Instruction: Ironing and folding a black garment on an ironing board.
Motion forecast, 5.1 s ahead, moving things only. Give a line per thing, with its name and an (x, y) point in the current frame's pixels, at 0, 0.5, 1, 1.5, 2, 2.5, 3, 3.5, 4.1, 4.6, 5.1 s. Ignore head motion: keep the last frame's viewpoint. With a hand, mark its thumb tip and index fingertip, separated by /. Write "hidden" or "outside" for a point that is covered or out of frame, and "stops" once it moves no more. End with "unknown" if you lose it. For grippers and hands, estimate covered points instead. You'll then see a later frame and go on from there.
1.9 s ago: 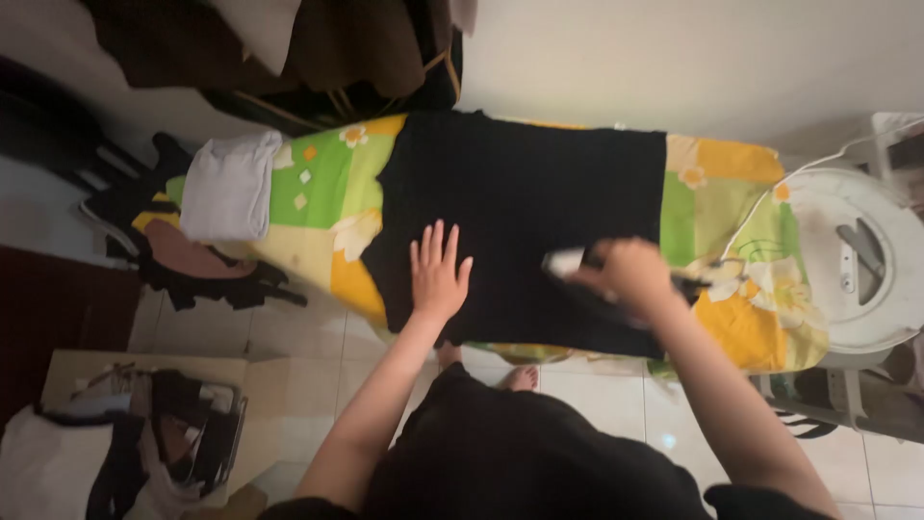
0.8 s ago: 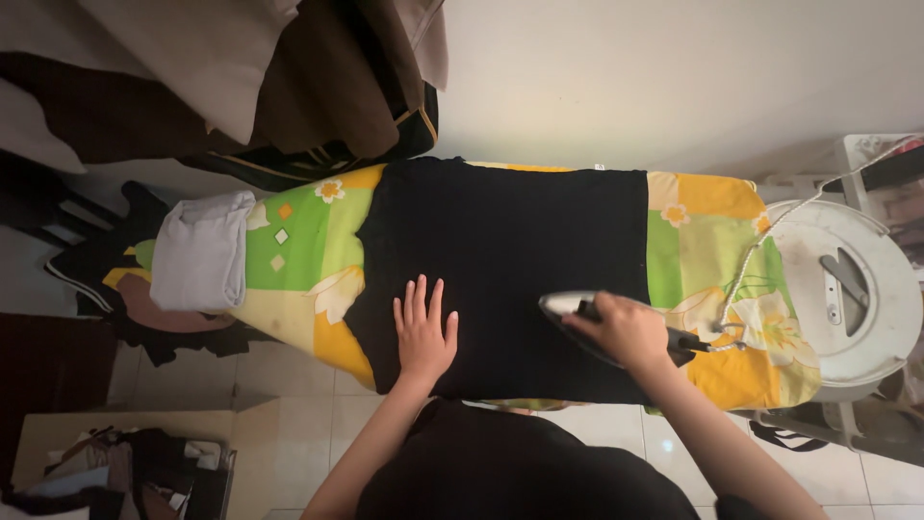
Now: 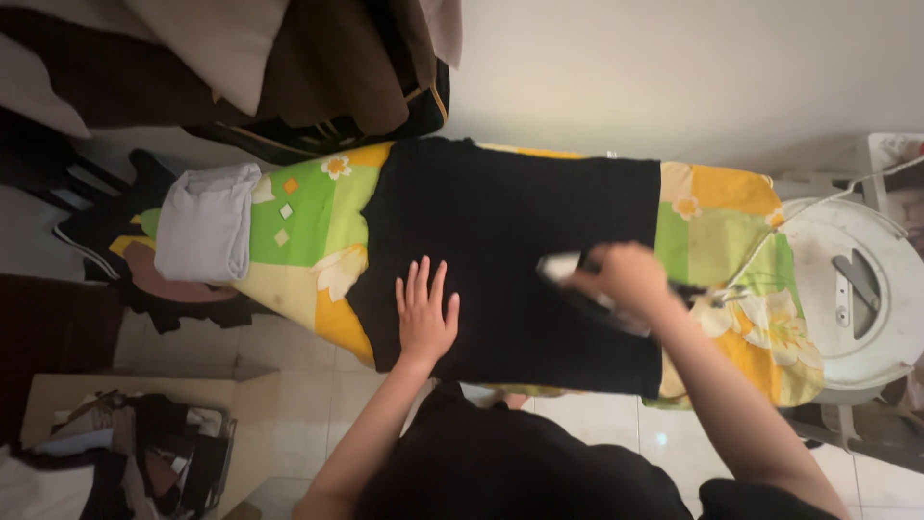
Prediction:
black long-sleeved shirt: (513, 267) (513, 267) (513, 267) (513, 267) (513, 267) (513, 267) (513, 267) (510, 266) (511, 265) (500, 284) (516, 293)
black corded clothes iron: (606, 289) (680, 315) (845, 250) (819, 286) (815, 290) (816, 294) (804, 289) stops
left hand: (455, 297)/(441, 263) (444, 296)/(435, 266) (443, 300)/(436, 271) (442, 304)/(434, 275) (440, 304)/(432, 275) (437, 304)/(426, 274) (384, 353)/(368, 332) (415, 377)/(386, 366) (412, 420)/(410, 416) (374, 426)/(391, 432) (443, 411)/(451, 398)
right hand: (567, 281)/(596, 268) (639, 258)/(673, 263) (860, 229)/(878, 233) (828, 286)/(844, 288) (810, 291)/(850, 293) (795, 290)/(832, 296) (696, 354)/(745, 361) (613, 376)/(664, 377) (637, 381)/(637, 380) (611, 383)/(645, 366) (508, 408)/(501, 385)

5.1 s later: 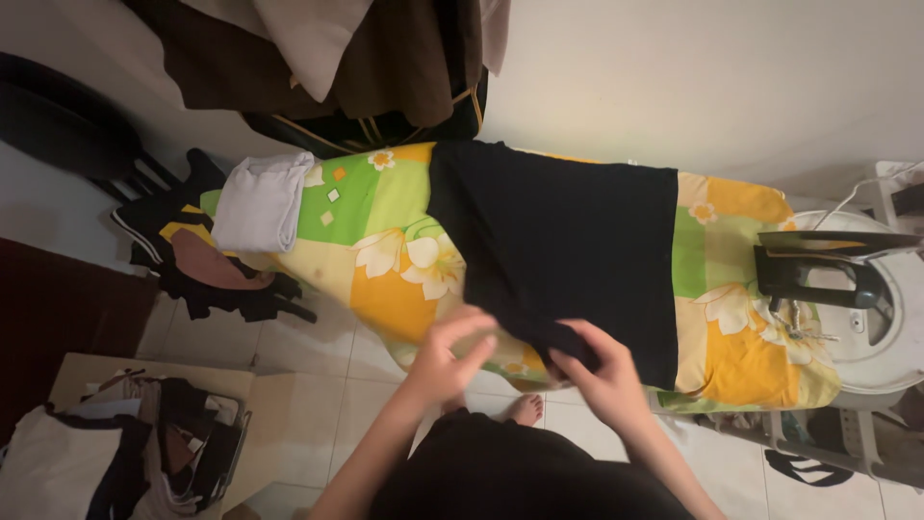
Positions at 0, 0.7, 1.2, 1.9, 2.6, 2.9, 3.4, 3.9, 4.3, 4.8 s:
black long-sleeved shirt: (560, 260) (528, 253) (328, 268) (439, 275) (453, 277) (437, 299) (429, 256) (448, 258) (449, 264) (440, 260)
left hand: (500, 347)/(505, 339) (410, 213)/(402, 197) (220, 104)/(221, 94) (461, 204)/(458, 185) (438, 232)/(414, 210) (326, 224)/(336, 212) (426, 164)/(419, 160) (456, 172)/(452, 171) (466, 183)/(456, 181) (510, 275)/(505, 262)
right hand: (555, 354)/(550, 333) (699, 379)/(689, 352) (704, 360)/(693, 360) (639, 289)/(663, 281) (717, 295)/(716, 304) (770, 406)/(773, 388) (734, 288)/(726, 288) (737, 283)/(737, 286) (716, 287)/(732, 297) (827, 297)/(864, 297)

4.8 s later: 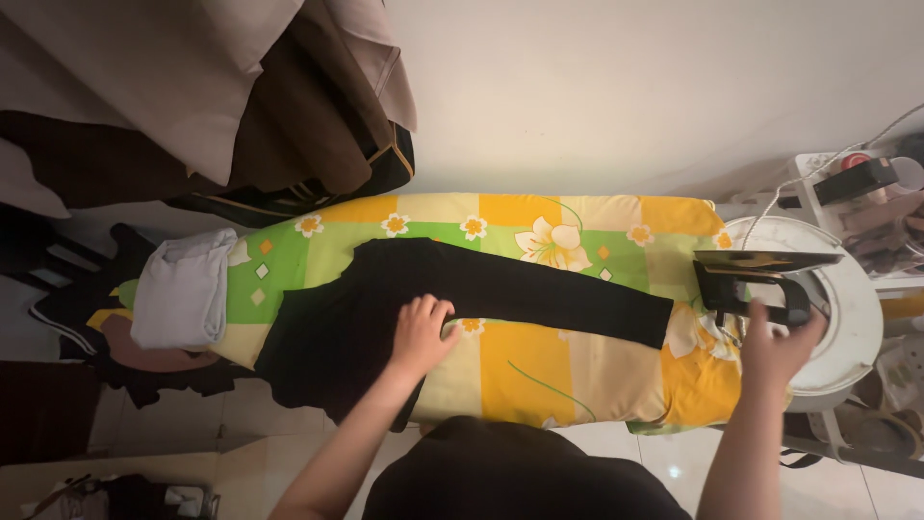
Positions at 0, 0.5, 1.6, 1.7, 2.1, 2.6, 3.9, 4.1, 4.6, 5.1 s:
black long-sleeved shirt: (387, 311) (397, 320) (397, 320) (397, 320) (397, 320) (397, 320) (397, 320) (384, 326) (347, 324) (279, 115)
black corded clothes iron: (756, 285) (654, 312) (558, 297) (551, 278) (505, 272) (462, 263) (671, 298) (701, 294) (720, 287) (720, 287)
left hand: (452, 326)/(445, 314) (424, 253)/(413, 243) (405, 231)/(394, 232) (405, 231)/(394, 231) (399, 228)/(388, 231) (371, 239)/(365, 243) (417, 264)/(400, 251) (408, 265)/(402, 257) (315, 252)/(321, 240) (244, 134)/(242, 116)
right hand: (763, 306)/(797, 303) (616, 313)/(633, 295) (514, 300)/(537, 281) (507, 269)/(535, 256) (459, 266)/(485, 247) (415, 244)/(444, 230) (626, 273)/(655, 264) (660, 259)/(696, 237) (580, 293)/(577, 282) unknown

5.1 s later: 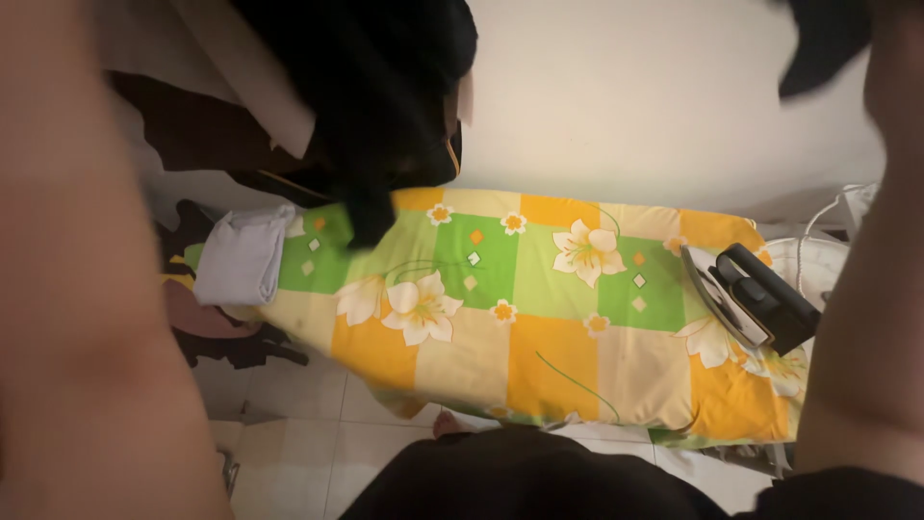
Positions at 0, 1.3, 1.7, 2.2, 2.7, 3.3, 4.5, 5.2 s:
black long-sleeved shirt: (368, 87) (441, 291) (441, 291) (437, 292) (434, 288) stops
black corded clothes iron: (751, 299) (751, 299) (751, 299) (741, 288) (628, 337) (592, 328) (499, 336) (753, 312)
left hand: (343, 95)/(344, 80) (400, 351)/(406, 354) (404, 361)/(407, 362) (425, 357)/(407, 367) (407, 334)/(388, 350) (401, 329)/(390, 342) (391, 329)/(387, 336) (408, 323)/(406, 319)

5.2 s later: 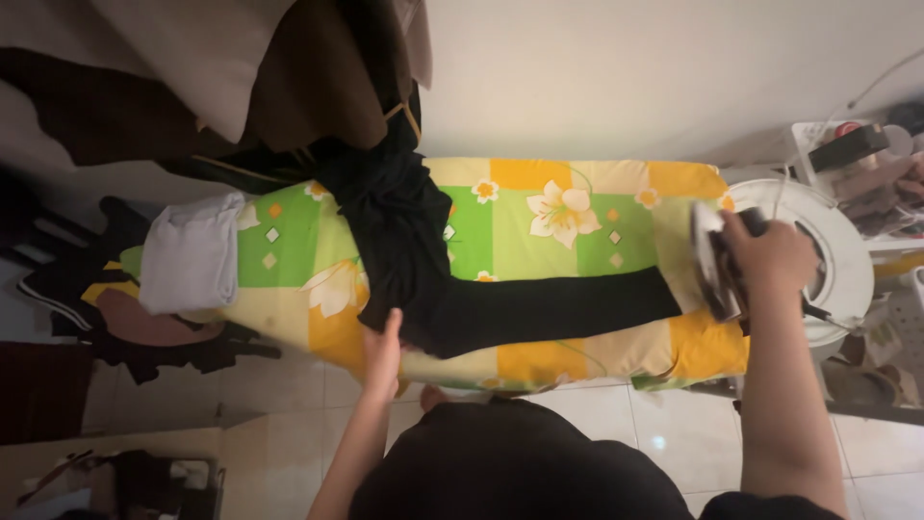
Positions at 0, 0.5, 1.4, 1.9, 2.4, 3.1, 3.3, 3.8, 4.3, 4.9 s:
black long-sleeved shirt: (411, 274) (422, 271) (290, 407) (194, 333) (366, 315) (380, 288) (375, 288) (387, 288) stops
black corded clothes iron: (736, 264) (743, 243) (785, 244) stops
left hand: (393, 312)/(389, 307) (419, 327)/(414, 298) outside/(138, 457) unknown
right hand: (718, 217)/(758, 237) (720, 200)/(764, 212) (595, 223)/(570, 218) (661, 278)/(644, 254) (702, 241)/(696, 247) (588, 311)/(609, 273) (612, 300)/(620, 285) (677, 295)/(675, 290) (674, 287)/(674, 283) (682, 270)/(696, 267)

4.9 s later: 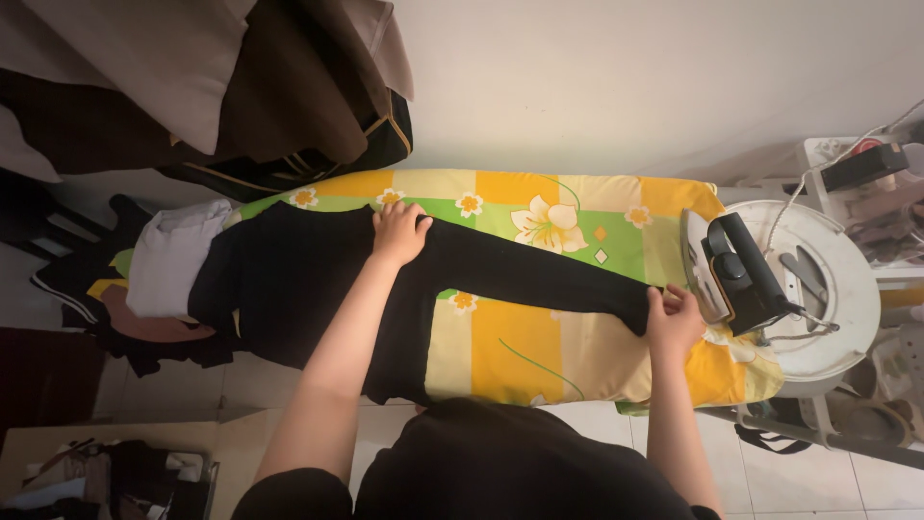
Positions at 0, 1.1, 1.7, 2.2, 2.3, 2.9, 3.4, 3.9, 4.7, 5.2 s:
black corded clothes iron: (735, 272) (737, 281) (626, 303) (575, 282) (565, 275) (487, 276) (457, 251) (477, 281) (509, 289) (674, 314)
left hand: (429, 221)/(419, 216) (433, 220)/(418, 213) (428, 218)/(413, 212) (427, 217)/(412, 219) (425, 216)/(412, 218) (416, 216)/(406, 218) (398, 209)/(389, 215) (394, 209)/(387, 212) (395, 208)/(388, 213) (407, 211)/(393, 210)
right hand: (653, 291)/(668, 289) (724, 231)/(751, 241) (581, 302)/(615, 292) (539, 273)/(575, 268) (528, 262)/(563, 259) (461, 274)/(497, 263) (426, 238)/(466, 234) (456, 282)/(491, 270) (486, 285)/(512, 271) (645, 288)/(681, 291)

